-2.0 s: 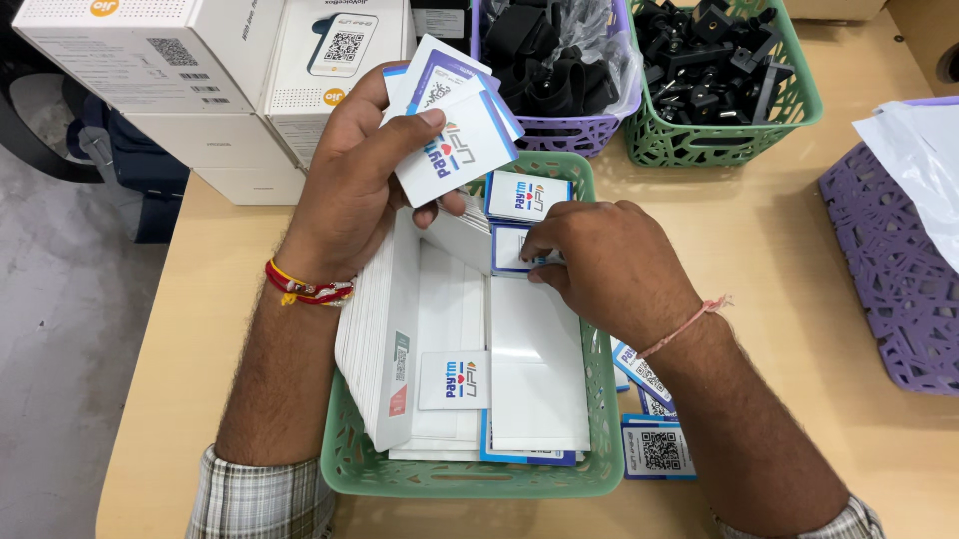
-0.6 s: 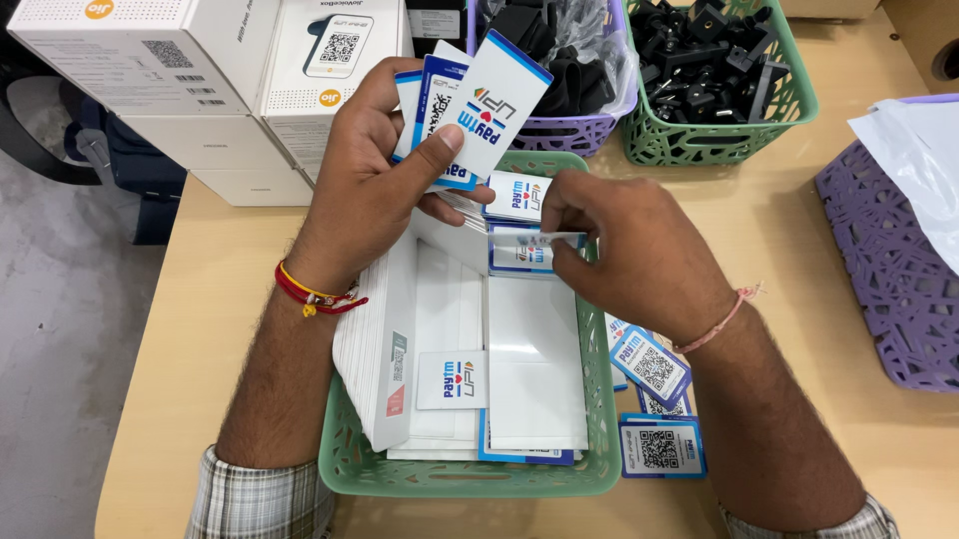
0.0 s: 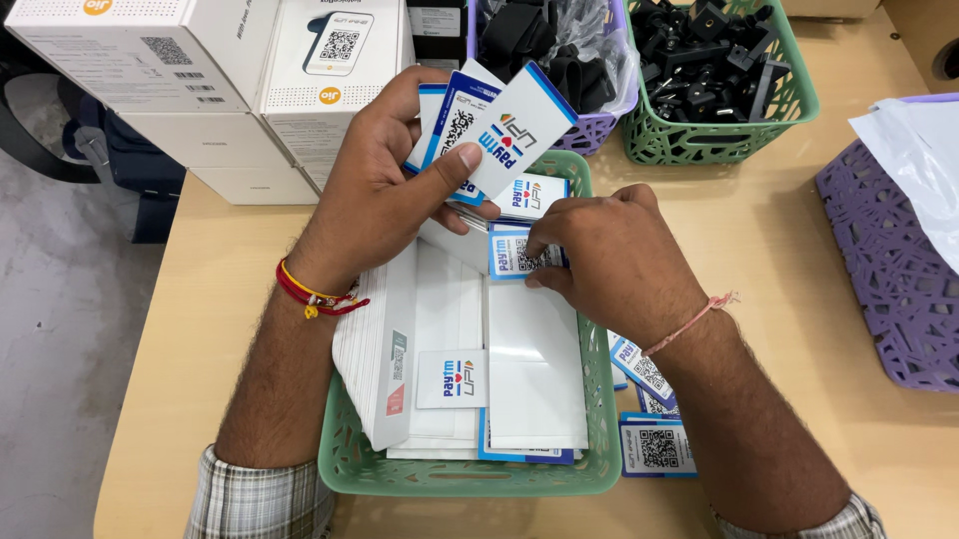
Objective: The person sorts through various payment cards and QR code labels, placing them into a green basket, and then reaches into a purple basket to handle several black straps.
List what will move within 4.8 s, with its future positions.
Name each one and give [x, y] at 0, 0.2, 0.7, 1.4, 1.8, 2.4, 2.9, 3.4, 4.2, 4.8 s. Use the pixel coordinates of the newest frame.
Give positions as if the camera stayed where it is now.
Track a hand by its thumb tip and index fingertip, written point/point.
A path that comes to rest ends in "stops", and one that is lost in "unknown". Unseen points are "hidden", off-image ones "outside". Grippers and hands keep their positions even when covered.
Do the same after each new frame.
Paytm UPI QR card: [517, 132] [528, 152] [552, 192] [519, 245] [529, 246] [529, 246] hidden hidden hidden hidden
Paytm UPI QR card: [462, 132] [467, 136] [450, 125] [425, 115] [495, 150] [563, 192] [520, 243] [524, 246] stops
Paytm UPI QR card: hidden hidden hidden [475, 88] [451, 129] [444, 114] [446, 116] [471, 156] [538, 183] [522, 193]
Paytm UPI QR card: [430, 120] [434, 125] [408, 114] [383, 95] [442, 114] [402, 95] [407, 94] [444, 115] [411, 109] [439, 124]
left hand: [474, 148]/[473, 90] [486, 167]/[478, 105] [471, 134]/[459, 90] [445, 111]/[434, 71] [490, 173]/[477, 108] [453, 110]/[442, 78] [459, 109]/[451, 84] [459, 156]/[468, 97] [434, 94]/[431, 73] [445, 120]/[455, 84]
right hand: [533, 287]/[538, 262] [532, 281]/[537, 254] [568, 207]/[575, 187] [530, 282]/[545, 251] [525, 222]/[540, 193] [576, 191]/[587, 167] [549, 276]/[544, 257] [525, 263]/[529, 232] [569, 186]/[567, 174] [538, 230]/[550, 210]

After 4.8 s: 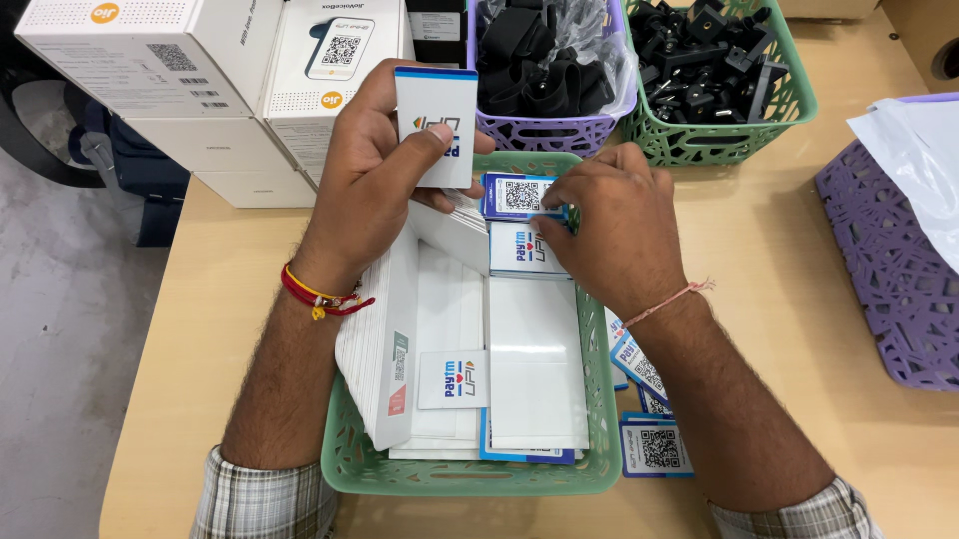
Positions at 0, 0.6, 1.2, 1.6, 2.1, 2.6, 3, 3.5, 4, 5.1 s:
Paytm UPI QR card: [436, 127] [499, 168] [521, 179] [516, 197] [528, 192] stops
Paytm UPI QR card: hidden hidden hidden hidden hidden hidden hidden hidden [706, 302] [604, 157]
Paytm UPI QR card: hidden hidden hidden hidden hidden hidden hidden hidden [711, 242] [475, 156]
Paytm UPI QR card: hidden hidden hidden hidden hidden [610, 330] [617, 343] [610, 330] [652, 258] [414, 95]
left hand: [442, 122]/[452, 87] [498, 186]/[491, 174] [493, 168]/[473, 133] [496, 171]/[482, 144] [504, 178]/[490, 153] [497, 176]/[486, 153] [494, 173]/[484, 146] [489, 172]/[479, 146] [499, 177]/[489, 147] [467, 140]/[461, 127]
right hand: [536, 232]/[547, 211] [516, 216]/[548, 208] [548, 190]/[549, 188] [540, 231]/[530, 219] [633, 205]/[631, 162] [602, 304]/[614, 242] [620, 376]/[621, 252] [606, 345]/[617, 267] [661, 265]/[665, 223] [590, 126]/[606, 116]

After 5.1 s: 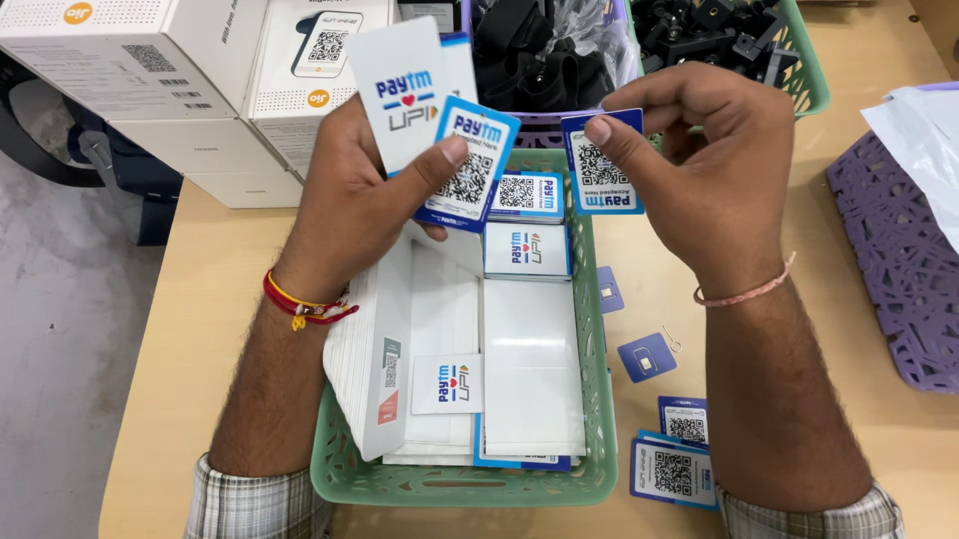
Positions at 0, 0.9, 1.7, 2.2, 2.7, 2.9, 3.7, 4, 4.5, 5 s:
Paytm UPI QR card: [605, 162] [521, 194] [521, 194] hidden hidden hidden hidden hidden hidden hidden
Paytm UPI QR card: [468, 162] [466, 158] [537, 139] [510, 197] [521, 200] [521, 200] [521, 200] [521, 200] hidden hidden
Paytm UPI QR card: [402, 97] [396, 92] [389, 91] [407, 105] [452, 165] [480, 183] [549, 162] [533, 151] [509, 201] [513, 210]
Paytm UPI QR card: hidden hidden hidden hidden hidden hidden [483, 160] [433, 105] [454, 119] [502, 166]
Paytm UPI QR card: [456, 72] [449, 67] [448, 88] [464, 98] [455, 91] [457, 122] [438, 117] [362, 68] [390, 77] [442, 130]
left hand: [458, 146]/[453, 130] [459, 140]/[451, 122] [442, 118]/[448, 114] [455, 133]/[456, 130] [472, 172]/[469, 134] [495, 200]/[490, 149] [474, 175]/[469, 138] [429, 114]/[414, 95] [451, 130]/[438, 108] [489, 183]/[476, 131]
right hand: [590, 127]/[608, 117] [509, 281]/[506, 244] [559, 153]/[567, 134] [519, 234]/[500, 212] [503, 187]/[500, 163] [518, 180]/[519, 171] [566, 140]/[569, 124] [543, 165]/[559, 160] [513, 228]/[508, 206] [500, 243]/[497, 168]

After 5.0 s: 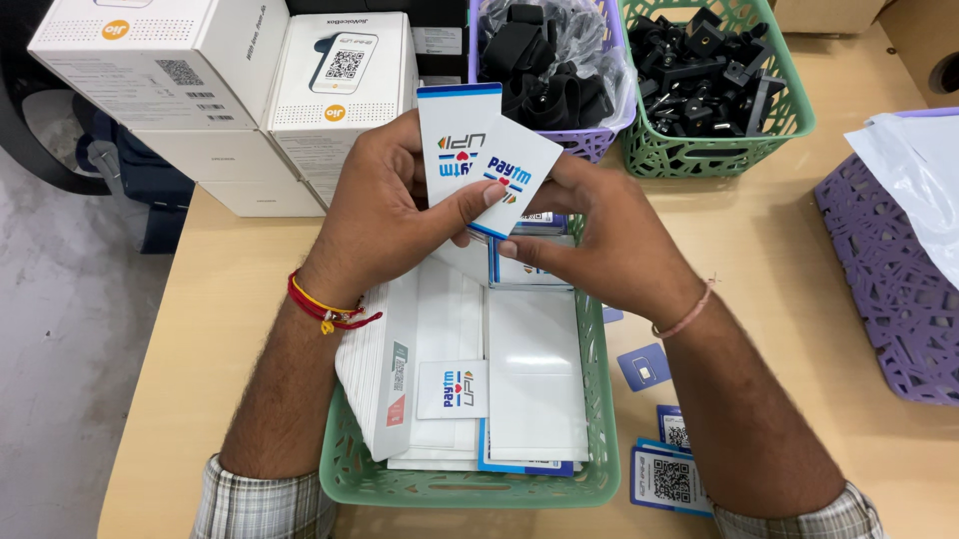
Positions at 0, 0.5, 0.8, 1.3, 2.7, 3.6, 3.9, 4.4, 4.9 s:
Paytm UPI QR card: [509, 177] [580, 150] [531, 251] [525, 259] [539, 258] stops
Paytm UPI QR card: [457, 142] [444, 128] [440, 128] [464, 142] [516, 209] [528, 203] stops
blue-bordered Paytm QR card: [670, 479] [670, 479] [670, 479] [670, 479] [670, 479] [692, 481] [715, 437] [727, 417] [729, 388]
left hand: [498, 191]/[487, 144] [479, 149]/[470, 141] [461, 141]/[467, 142] [475, 168]/[485, 124] [501, 205]/[487, 187] [488, 196]/[477, 179] [501, 218]/[486, 201] outside [680, 518]/[641, 422]
right hand: [507, 248]/[504, 179] [583, 182]/[590, 174] [557, 270]/[540, 253] [535, 297]/[525, 258] [531, 241]/[528, 226] [669, 490]/[678, 374] [669, 444]/[678, 377] [670, 419]/[688, 364] [676, 386]/[697, 347]

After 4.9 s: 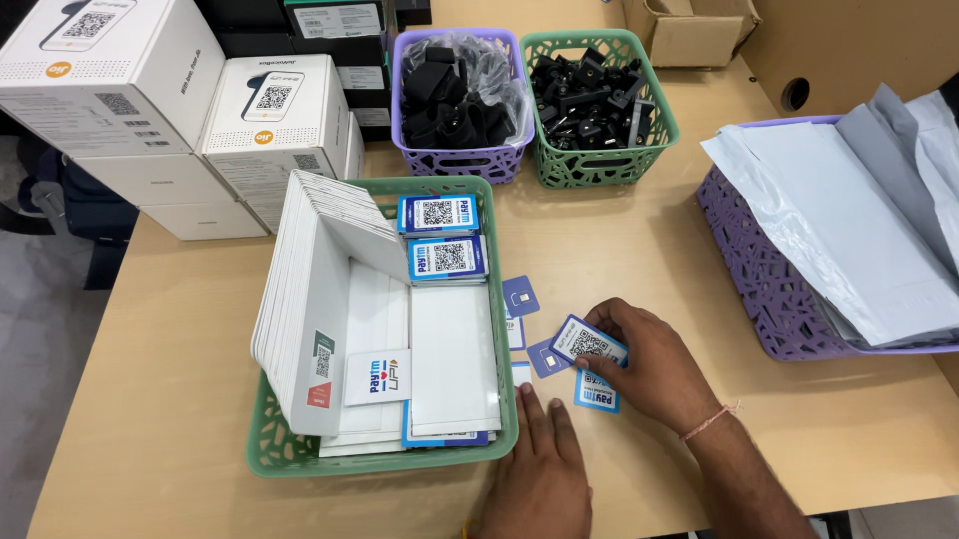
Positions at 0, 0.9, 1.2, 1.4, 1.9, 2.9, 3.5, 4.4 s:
blue-bordered Paytm QR card: [590, 346] [538, 279] [540, 280] [539, 282] [552, 276] [564, 251] [550, 245] [455, 224]
Paytm UPI QR card: [520, 376] [567, 354] [565, 356] [565, 351] [545, 330] [489, 273] [452, 217] [384, 190]
left hand: [594, 485]/[556, 403] [565, 407]/[559, 354] [573, 392]/[571, 354] [573, 387]/[570, 338] [600, 436]/[613, 370] [467, 300]/[477, 256] [441, 237]/[456, 179] [383, 197]/[387, 168]
right hand: [577, 364]/[592, 329] [532, 293]/[541, 278] [529, 297]/[540, 284] [530, 300]/[542, 287] [541, 293]/[552, 279] [560, 253]/[559, 256] [557, 248]/[546, 244] [472, 232]/[477, 220]

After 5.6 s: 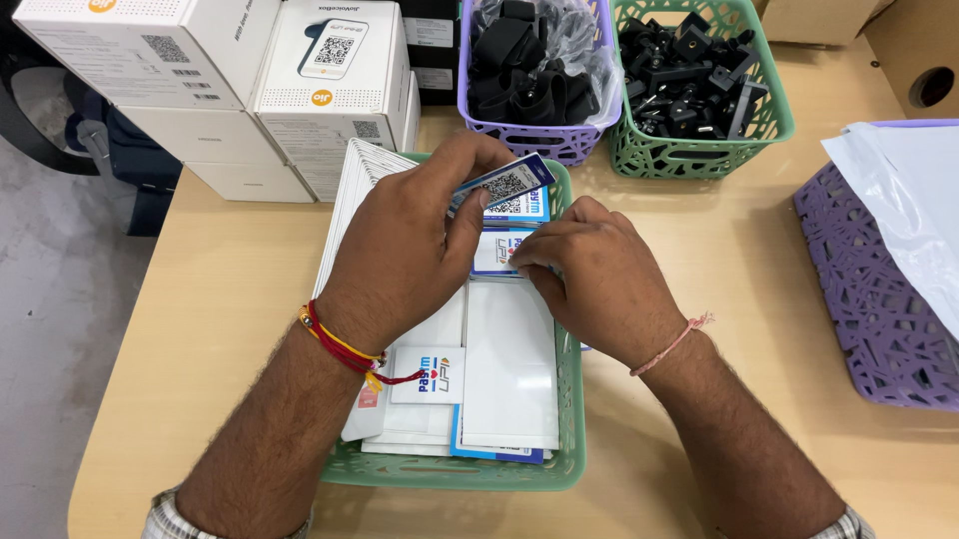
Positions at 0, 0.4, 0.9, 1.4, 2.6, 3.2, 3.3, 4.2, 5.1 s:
blue-bordered Paytm QR card: [612, 301] [612, 301] hidden hidden [616, 298] [621, 301] [623, 300] [674, 240] [506, 242]
Paytm UPI QR card: [502, 184] [525, 220] [513, 238] [520, 260] [521, 246] [521, 246] [521, 246] [521, 246] hidden
white Paytm UPI card: [427, 374] [427, 374] [427, 374] [427, 374] [427, 374] hidden hidden [514, 320] hidden
left hand: [486, 196]/[499, 162] [517, 234]/[522, 207] [493, 246]/[505, 220] [489, 264]/[509, 238] [495, 257]/[510, 232] [432, 388]/[459, 343] [426, 386]/[451, 338] [481, 358]/[498, 297] [475, 373]/[491, 371]
right hand: [526, 274]/[518, 264] [545, 230]/[554, 201] [554, 260]/[531, 248] [529, 299]/[533, 273] [603, 327]/[614, 279] [604, 327]/[618, 283] [604, 326]/[618, 282] [673, 221]/[662, 218] [523, 266]/[511, 251]

